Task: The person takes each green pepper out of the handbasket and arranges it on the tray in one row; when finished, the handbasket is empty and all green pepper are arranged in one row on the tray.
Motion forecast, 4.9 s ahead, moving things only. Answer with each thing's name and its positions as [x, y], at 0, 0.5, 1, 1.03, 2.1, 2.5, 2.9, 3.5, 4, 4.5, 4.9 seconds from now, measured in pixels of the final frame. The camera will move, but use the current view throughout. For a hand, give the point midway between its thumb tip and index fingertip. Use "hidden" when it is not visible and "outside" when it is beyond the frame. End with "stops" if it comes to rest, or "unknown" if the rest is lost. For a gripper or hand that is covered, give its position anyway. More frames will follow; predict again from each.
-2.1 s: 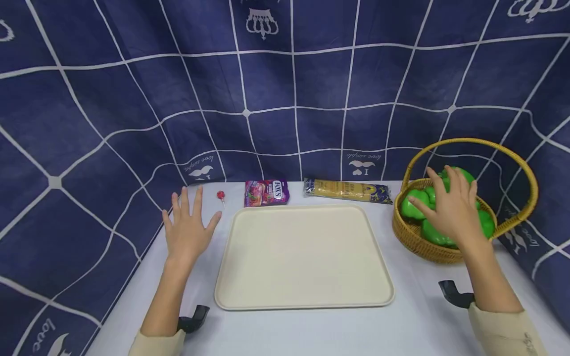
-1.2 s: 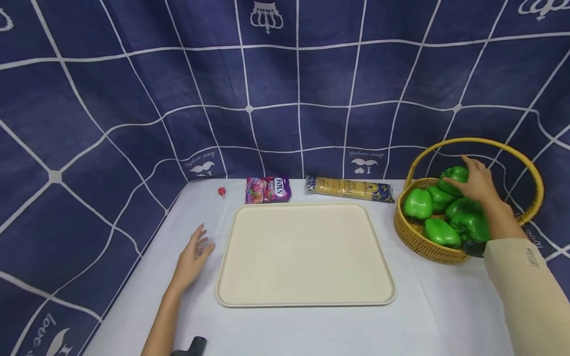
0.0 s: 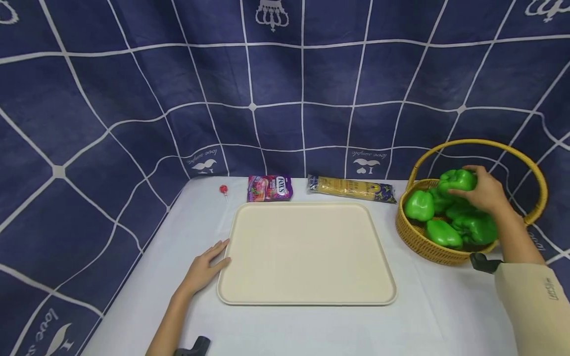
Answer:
green bell pepper: [457, 184] [424, 195] [346, 176] [342, 176] [264, 214] [245, 217] [236, 219] stops
right hand: [462, 177] [433, 188] [350, 174] [344, 174] [259, 211] [240, 212] [231, 214] [241, 213] [323, 199] [435, 211] [476, 228]

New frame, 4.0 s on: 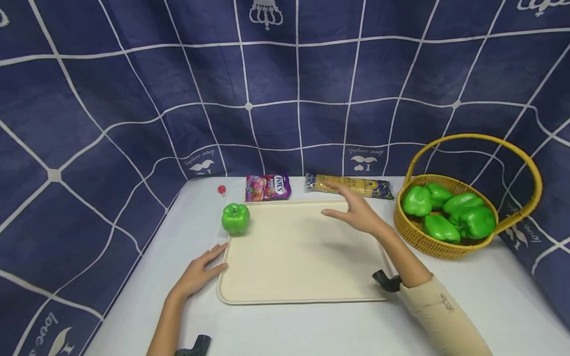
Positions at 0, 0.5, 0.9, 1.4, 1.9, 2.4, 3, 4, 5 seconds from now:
green bell pepper: [476, 222] [476, 222] [476, 222] [476, 221] [470, 216] [471, 211] [453, 201] [310, 187] [267, 216]
right hand: [321, 197] [432, 206] [473, 222] [471, 222] [469, 215] [473, 207] [461, 200] [313, 185] [268, 211]

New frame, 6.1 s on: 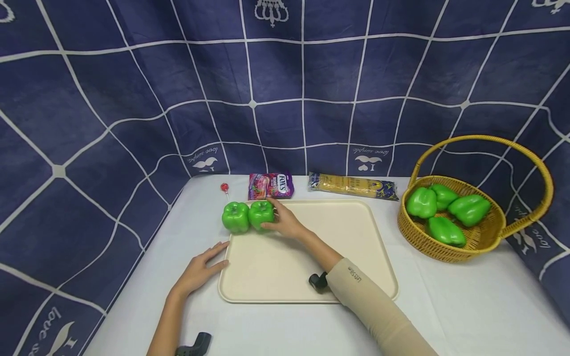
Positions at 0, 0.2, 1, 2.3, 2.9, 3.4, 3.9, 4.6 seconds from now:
green bell pepper: [446, 231] [446, 231] [446, 231] [449, 228] [451, 228] [456, 220] [457, 213] [399, 196]
right hand: [259, 212] [260, 213] [316, 207] [456, 226] [457, 227] [462, 219] [464, 216] [398, 201]

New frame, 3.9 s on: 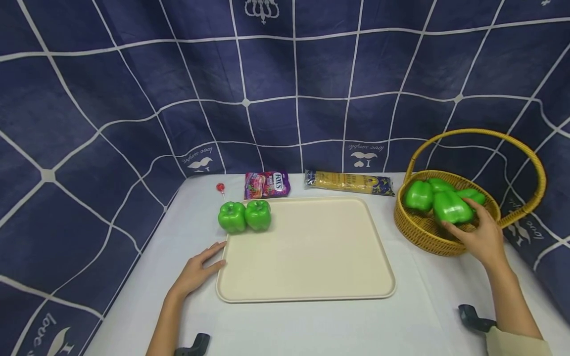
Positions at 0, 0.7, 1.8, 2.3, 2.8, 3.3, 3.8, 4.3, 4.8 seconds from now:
green bell pepper: [452, 208] [394, 192] [310, 205] [297, 213] [292, 212] [283, 212] stops
right hand: [459, 210] [393, 197] [303, 202] [288, 208] [286, 210] [276, 209] [277, 209] [323, 206] [417, 208]

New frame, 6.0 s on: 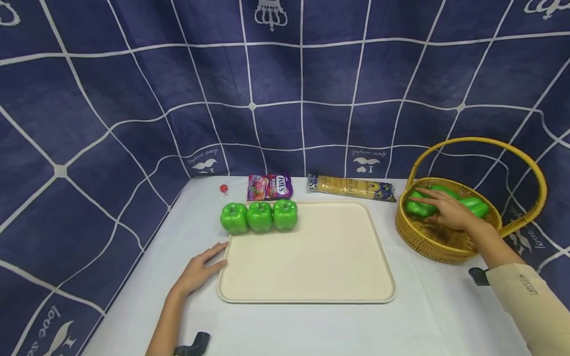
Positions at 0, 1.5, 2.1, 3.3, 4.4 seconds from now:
green bell pepper: [420, 204] [422, 201] [353, 211] [314, 216] [311, 214]
right hand: [419, 211] [429, 201] [358, 209] [315, 210] [319, 210]

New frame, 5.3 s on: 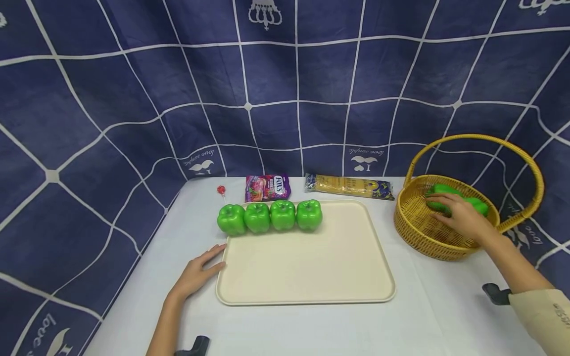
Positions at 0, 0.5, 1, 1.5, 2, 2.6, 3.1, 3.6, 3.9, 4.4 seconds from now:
green bell pepper: [473, 208] [461, 210] [459, 211] [458, 212] [448, 210] [415, 198] [367, 203] [346, 214] [340, 215] [336, 214]
right hand: [431, 210] [452, 215] [455, 217] [458, 218] [447, 213] [421, 200] [374, 205] [350, 211] [344, 210] [339, 209]

